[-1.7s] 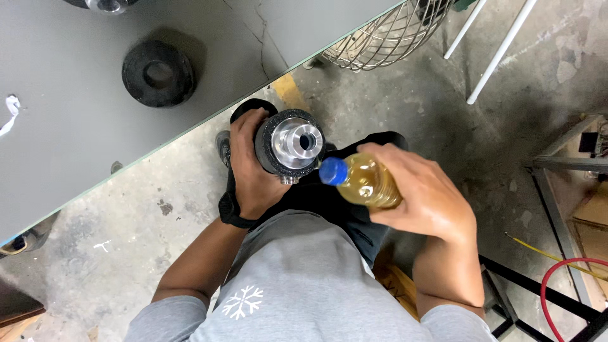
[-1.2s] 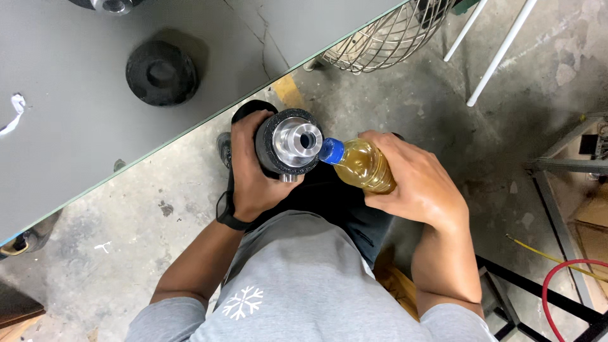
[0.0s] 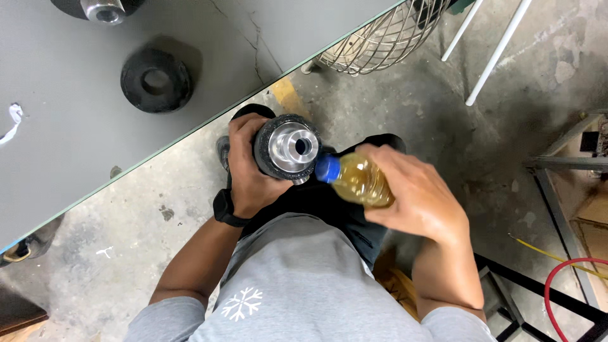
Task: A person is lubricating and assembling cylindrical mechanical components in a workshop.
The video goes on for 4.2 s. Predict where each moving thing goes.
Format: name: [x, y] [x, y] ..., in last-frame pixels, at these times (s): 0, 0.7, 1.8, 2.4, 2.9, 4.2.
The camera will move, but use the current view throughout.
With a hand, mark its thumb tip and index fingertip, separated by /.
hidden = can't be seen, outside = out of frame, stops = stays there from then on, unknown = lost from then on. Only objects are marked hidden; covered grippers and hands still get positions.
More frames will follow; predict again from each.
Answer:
black foam-covered metal cylinder: [286, 149] [289, 156] [285, 148] [283, 145] [283, 137] [286, 145]
blue-capped bottle of amber liquid: [363, 180] [367, 166] [366, 169] [362, 168] [370, 179] [362, 178]
left hand: [302, 156]/[262, 121] [308, 171]/[271, 124] [308, 159]/[266, 111] [303, 154]/[263, 114] [307, 164]/[251, 106] [309, 158]/[271, 115]
right hand: [370, 211]/[358, 155] [372, 194]/[358, 138] [373, 203]/[363, 144] [368, 199]/[357, 139] [370, 211]/[360, 149] [365, 213]/[358, 152]

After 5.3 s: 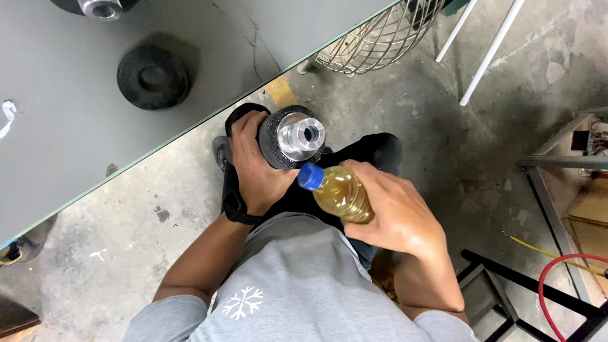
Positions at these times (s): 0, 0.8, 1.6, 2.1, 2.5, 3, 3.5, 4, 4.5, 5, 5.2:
black foam-covered metal cylinder: [289, 140] [294, 136] [301, 169] [307, 172] [316, 155] [306, 75] [298, 53] [372, 185] [422, 203] [335, 127] [346, 127]
blue-capped bottle of amber liquid: [343, 194] [429, 197] [479, 82] outside outside outside outside outside outside [536, 49] [532, 109]
left hand: [305, 145]/[263, 113] [312, 149]/[268, 106] [300, 187]/[277, 112] [301, 169]/[281, 114] [315, 145]/[301, 98] [291, 141]/[251, 88] [277, 133]/[254, 102] [390, 161]/[414, 178] [414, 233]/[424, 130] [360, 172]/[335, 104] [358, 169]/[335, 95]
right hand: [343, 229]/[341, 168] [384, 225]/[418, 153] [436, 78]/[520, 49] outside [350, 210]/[349, 112] [299, 148]/[312, 78] [320, 61]/[285, 76] [408, 126]/[365, 144] outside [451, 63]/[526, 19] [473, 117]/[547, 72]

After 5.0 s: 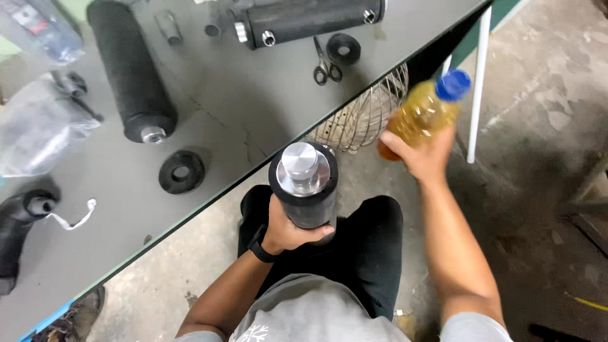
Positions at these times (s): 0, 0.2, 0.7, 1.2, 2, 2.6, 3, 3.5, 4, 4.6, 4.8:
black foam-covered metal cylinder: [306, 190] [317, 189] [325, 204] [302, 203] [317, 191] [323, 194] [311, 185] [315, 178] [306, 177] [316, 179] [313, 182]
blue-capped bottle of amber liquid: [423, 116] [436, 155] [356, 68] [303, 59] stops
left hand: [333, 224]/[302, 173] [333, 222]/[305, 167] [338, 231]/[320, 181] [305, 227]/[292, 176] [336, 213]/[324, 172] [345, 210]/[329, 162] [330, 208]/[310, 163] [338, 198]/[302, 153] [322, 196]/[294, 150] [336, 207]/[301, 150] [331, 210]/[299, 152]
right hand: [381, 133]/[419, 99] [411, 168]/[446, 128] [324, 75]/[358, 37] [330, 55]/[373, 29] [322, 188]/[310, 166] [328, 189]/[316, 172] [317, 218]/[334, 154] [321, 193]/[341, 161] [321, 201]/[335, 163] [315, 203]/[351, 166] [318, 205]/[342, 167]

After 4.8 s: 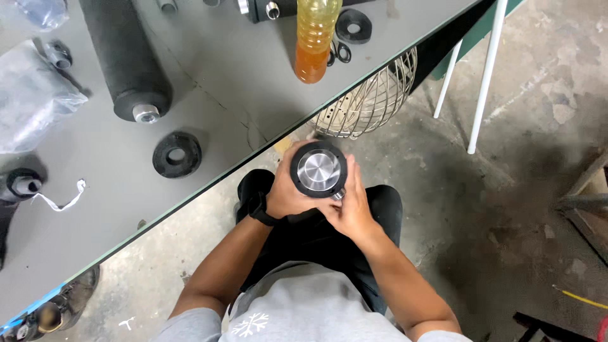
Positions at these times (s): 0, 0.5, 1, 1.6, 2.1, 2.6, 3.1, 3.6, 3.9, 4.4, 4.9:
black foam-covered metal cylinder: [318, 171] [301, 185] [286, 205] [285, 204] [333, 208] [343, 205] [343, 202] [347, 202] [347, 200] stops
blue-capped bottle of amber liquid: [316, 32] [316, 32] [316, 32] [341, 54] [478, 136] [536, 128] [530, 132] [527, 134] [521, 135] [521, 137] [522, 140]
left hand: [335, 201]/[305, 139] [324, 206]/[288, 160] [306, 222]/[278, 180] [304, 223]/[274, 183] [344, 242]/[326, 177] [350, 234]/[341, 170] [347, 232]/[342, 167] [348, 233]/[348, 170] [348, 231]/[349, 169] [349, 231]/[348, 167] [351, 225]/[348, 163]
right hand: [321, 195]/[350, 157] [360, 75]/[337, 85] [331, 69]/[301, 83] [362, 42]/[353, 38] [505, 123]/[478, 100] [552, 126]/[533, 83] [543, 123]/[521, 85] [540, 128]/[520, 89] [539, 126]/[516, 90] [540, 131]/[520, 96] [536, 135]/[520, 101]

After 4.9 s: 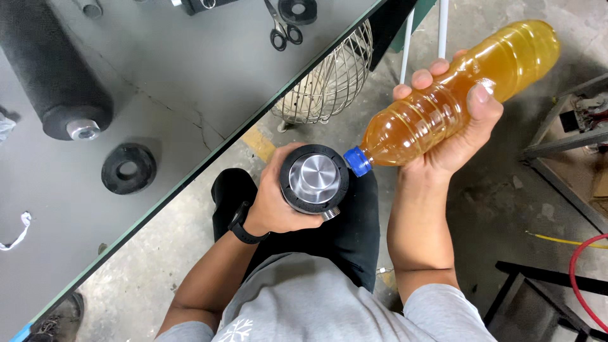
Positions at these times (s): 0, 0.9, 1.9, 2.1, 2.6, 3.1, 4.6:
blue-capped bottle of amber liquid: [456, 97] [474, 111] [470, 105] [468, 102] [467, 94] [450, 87] [458, 127]
left hand: [320, 209]/[306, 147] [327, 201]/[302, 141] [331, 213]/[309, 146] [332, 218]/[313, 149] [327, 221]/[310, 152] [314, 216]/[304, 141] [339, 208]/[305, 142]
right hand: [475, 91]/[458, 59] [492, 111]/[492, 70] [494, 102]/[503, 58] [493, 99]/[500, 53] [486, 92]/[493, 42] [488, 64]/[466, 51] [492, 118]/[468, 98]

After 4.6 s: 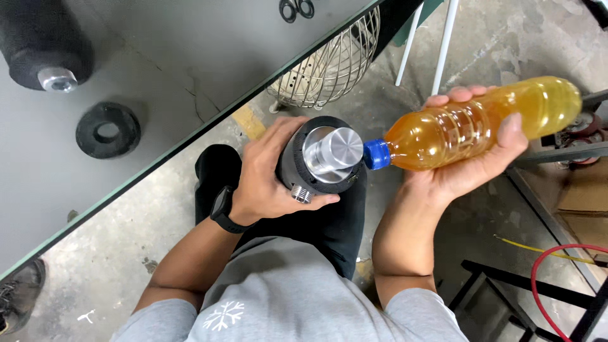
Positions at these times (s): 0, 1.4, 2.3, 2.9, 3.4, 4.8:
black foam-covered metal cylinder: [318, 159] [320, 170] [319, 171] [307, 168] [315, 178] [307, 176]
blue-capped bottle of amber liquid: [475, 125] [505, 133] [468, 82] [416, 109] [476, 140] [480, 167]
left hand: [340, 197]/[313, 122] [340, 211]/[326, 132] [308, 208]/[336, 133] [261, 179]/[308, 130] [281, 197]/[332, 149] [285, 194]/[331, 144]
right hand: [511, 120]/[488, 96] [543, 134]/[550, 91] [513, 60]/[485, 43] [455, 88]/[428, 82] [512, 137]/[481, 113] [522, 174]/[500, 138]

